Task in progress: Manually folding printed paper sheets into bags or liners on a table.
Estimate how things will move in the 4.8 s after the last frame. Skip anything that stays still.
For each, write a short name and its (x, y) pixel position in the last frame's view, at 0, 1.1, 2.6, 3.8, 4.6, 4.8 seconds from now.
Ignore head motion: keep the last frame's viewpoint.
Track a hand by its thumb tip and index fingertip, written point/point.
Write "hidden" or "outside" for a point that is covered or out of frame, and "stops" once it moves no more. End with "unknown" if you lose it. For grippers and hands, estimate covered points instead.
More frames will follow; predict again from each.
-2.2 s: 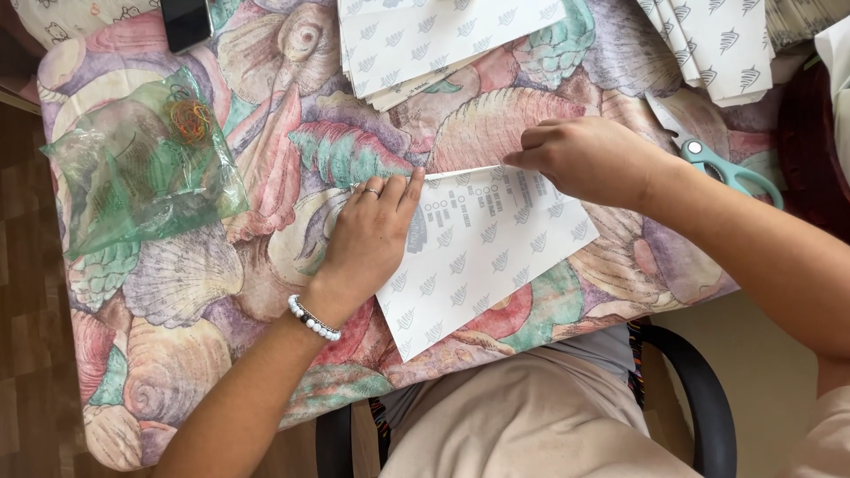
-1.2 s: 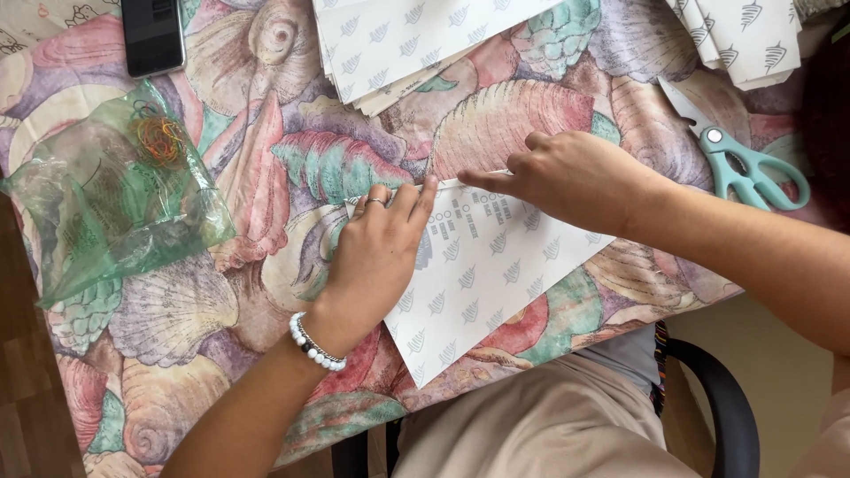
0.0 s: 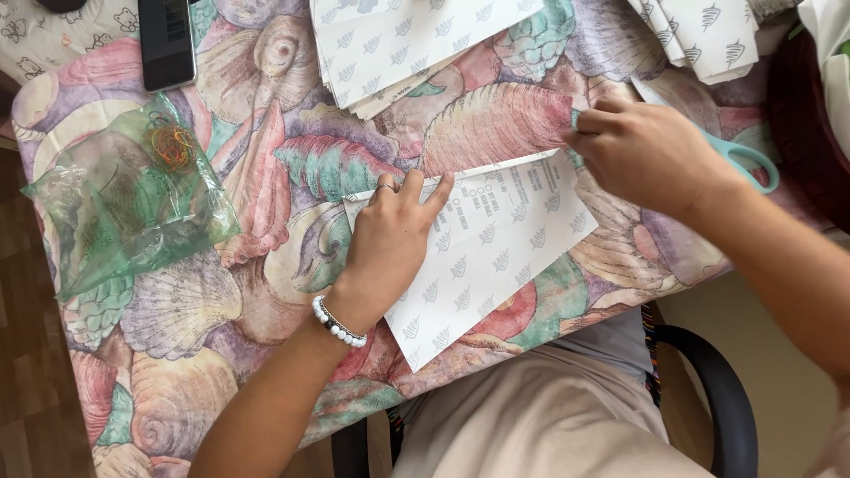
white leaf-printed paper sheet: (475, 247) (480, 244) (465, 131) (505, 180) (513, 209) (516, 208)
left hand: (408, 214)/(447, 176) (406, 218)/(429, 187) (415, 205)/(421, 176) (385, 193)/(392, 191) (415, 259)/(420, 254) (419, 256)/(421, 254)
right hand: (578, 158)/(557, 148) (595, 176)/(588, 174) (551, 146)/(565, 76) (459, 268)/(452, 256) (450, 300)/(440, 274) (459, 271)/(450, 266)

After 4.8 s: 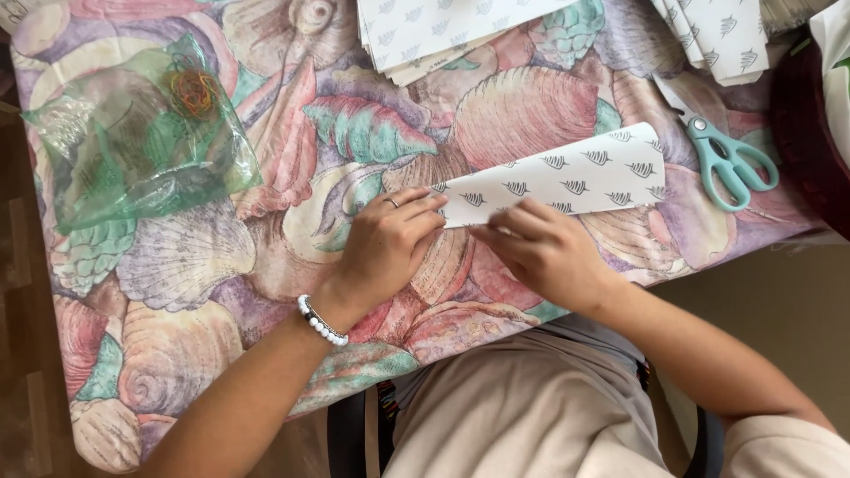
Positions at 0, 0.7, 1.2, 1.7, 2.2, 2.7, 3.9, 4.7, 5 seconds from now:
white leaf-printed paper sheet: (547, 183) (540, 187) (538, 186) (539, 187) (538, 188) (539, 186) (524, 190) (535, 184) (537, 184)
left hand: (445, 226)/(446, 225) (440, 222)/(440, 225) (439, 223)/(439, 227) (436, 222)/(439, 221) (453, 241)/(455, 235) (456, 230)/(459, 229) (446, 231)/(463, 219) (454, 235)/(487, 224) (452, 228)/(477, 198)
right hand: (488, 240)/(478, 235) (539, 219)/(528, 220) (575, 218)/(566, 220) (589, 221)/(590, 216) (532, 224)/(529, 224) (564, 219)/(563, 222) (529, 188)/(521, 175) (578, 222)/(568, 220) (593, 221)/(594, 219)

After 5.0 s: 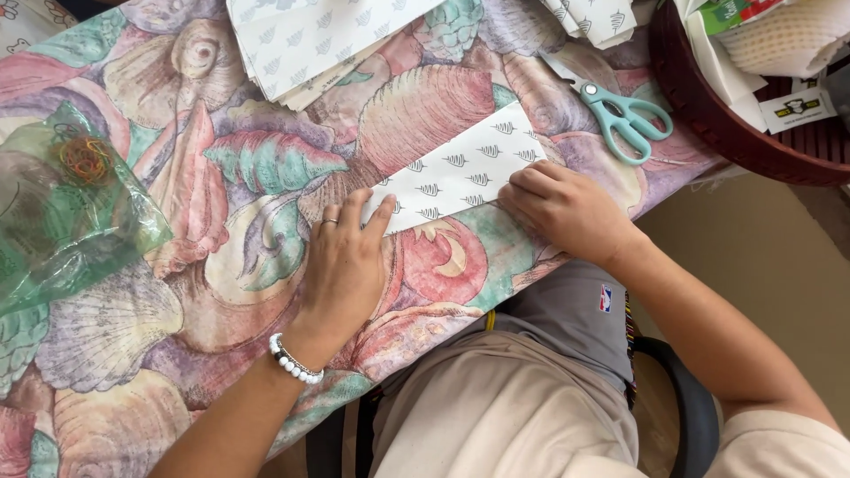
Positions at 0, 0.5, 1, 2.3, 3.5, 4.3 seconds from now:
left hand: (375, 238)/(393, 202) (385, 235)/(395, 202) (381, 252)/(419, 201) (384, 227)/(416, 219) stops
right hand: (505, 200)/(508, 198) (444, 190)/(429, 177) (488, 135)/(482, 130) (521, 197)/(520, 194) (452, 195)/(446, 173) (503, 199)/(498, 201)

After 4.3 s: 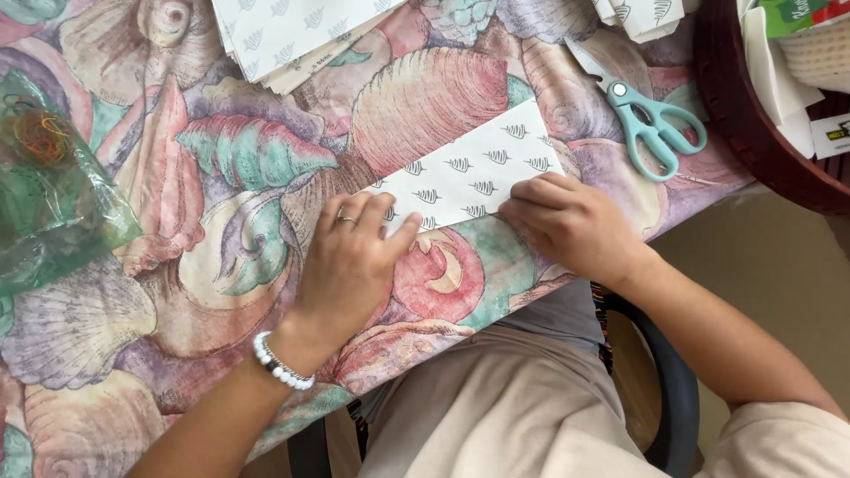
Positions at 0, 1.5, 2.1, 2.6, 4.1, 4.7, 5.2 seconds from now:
white leaf-printed paper sheet: (454, 178) (450, 186) (452, 164) outside outside stops
left hand: (381, 235)/(413, 229) (348, 257)/(375, 214) (421, 198)/(400, 176) (463, 29)/(441, 45) (273, 58)/(272, 54) (287, 54)/(236, 16) (276, 42)/(250, 37)
right hand: (511, 213)/(505, 213) (506, 121)/(547, 143) (549, 179)/(555, 126) outside outside/(289, 0) outside outside

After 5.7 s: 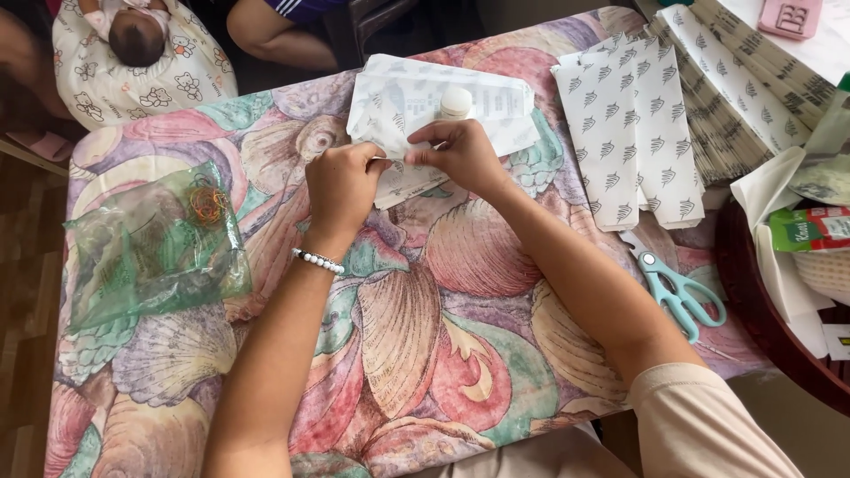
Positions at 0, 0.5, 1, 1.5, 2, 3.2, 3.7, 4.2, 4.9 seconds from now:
white leaf-printed paper sheet: (422, 122) (419, 129) (408, 134) (336, 127) (369, 214) (416, 233) (430, 252) (431, 265) (434, 257)
left hand: (388, 161)/(386, 159) (376, 165)/(390, 164) (340, 107)/(344, 115) (256, 133)/(231, 164) (271, 235)/(264, 213) (335, 248)/(329, 225) (343, 273)/(338, 254) (333, 290)/(336, 269) (330, 290)/(335, 270)
right hand: (406, 156)/(410, 140) (407, 137)/(414, 90) (429, 130)/(429, 116) (424, 123)/(449, 47) (459, 218)/(450, 186) (516, 241)/(550, 169) (527, 264)/(576, 195) (526, 278)/(588, 214) (519, 277)/(570, 217)

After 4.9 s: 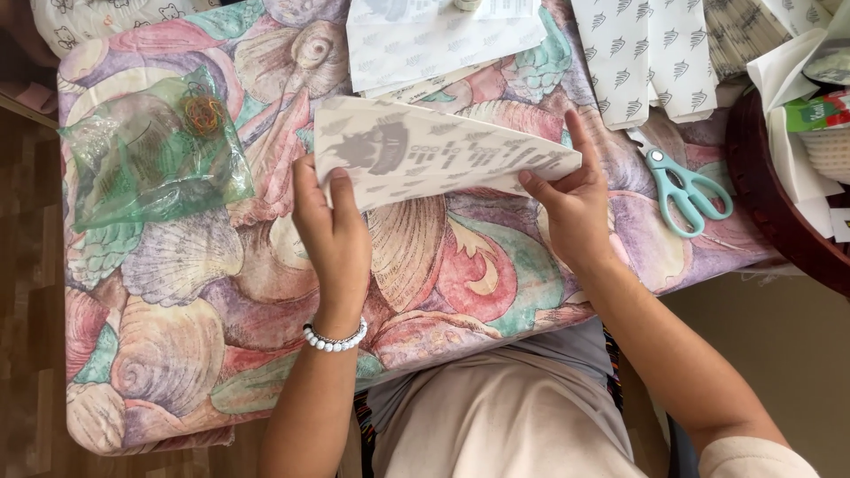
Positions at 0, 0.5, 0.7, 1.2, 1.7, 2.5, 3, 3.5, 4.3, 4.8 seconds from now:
white leaf-printed paper sheet: (436, 151) (438, 150) (437, 151) (419, 155) (410, 155) (409, 152) (403, 154) (406, 154) (437, 229) (449, 247)
left hand: (332, 175)/(336, 157) (339, 172)/(341, 160) (339, 174)/(343, 157) (333, 175)/(337, 172) (317, 174)/(321, 169) (316, 174)/(322, 178) (308, 176)/(320, 172) (310, 177)/(321, 174) (315, 225)/(320, 208) (375, 187)/(379, 185)
right hand: (522, 178)/(575, 114) (511, 179)/(560, 117) (515, 173)/(576, 109) (474, 110)/(475, 96) (478, 170)/(486, 96) (475, 124)/(478, 98) (456, 113)/(458, 107) (460, 116)/(465, 112) (464, 151)/(467, 148) (447, 173)/(442, 168)

